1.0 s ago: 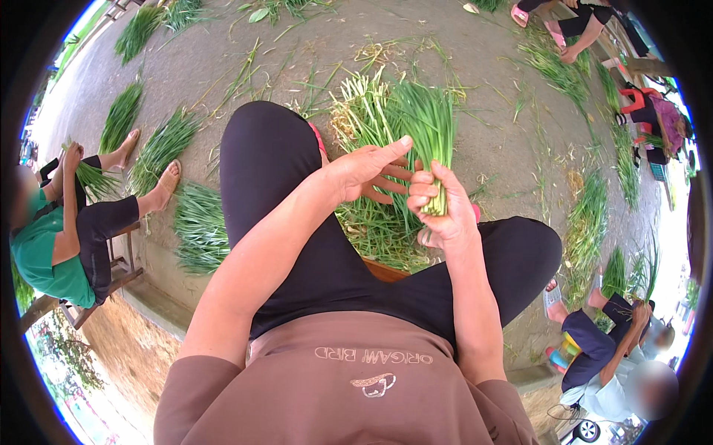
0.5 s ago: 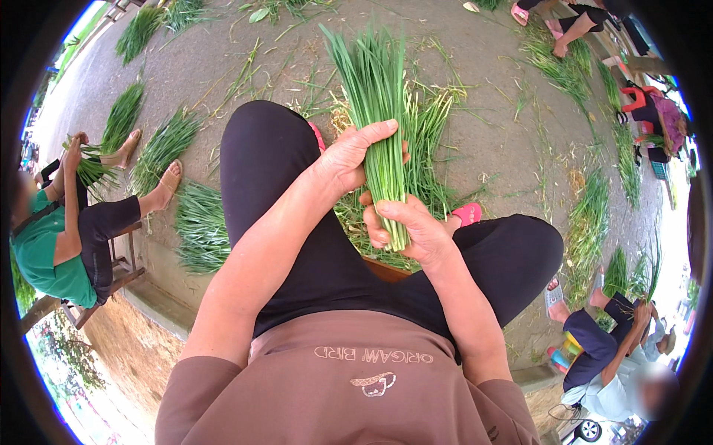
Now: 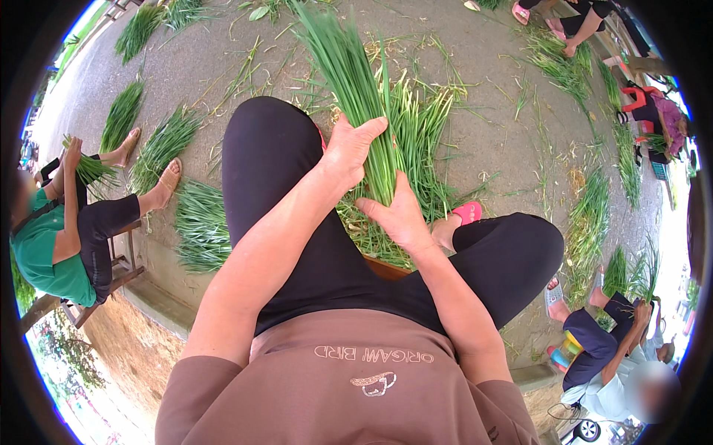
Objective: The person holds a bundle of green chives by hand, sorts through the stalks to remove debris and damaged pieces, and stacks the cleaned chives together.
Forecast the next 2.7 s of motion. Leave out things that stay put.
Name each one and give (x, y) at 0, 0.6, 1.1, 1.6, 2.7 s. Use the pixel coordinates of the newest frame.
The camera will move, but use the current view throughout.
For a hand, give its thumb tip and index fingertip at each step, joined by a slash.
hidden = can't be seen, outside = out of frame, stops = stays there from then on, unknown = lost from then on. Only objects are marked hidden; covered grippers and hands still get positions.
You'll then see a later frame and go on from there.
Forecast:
bundle of green chives: (363, 111) (420, 141) (378, 127) (357, 93) (376, 116)
left hand: (386, 116)/(381, 111) (391, 115)/(379, 137) (399, 127)/(400, 122) (395, 122)/(391, 105) (404, 125)/(400, 124)
right hand: (362, 200)/(379, 172) (414, 167)/(403, 166) (389, 190)/(376, 188) (375, 190)/(382, 172) (382, 188)/(382, 185)

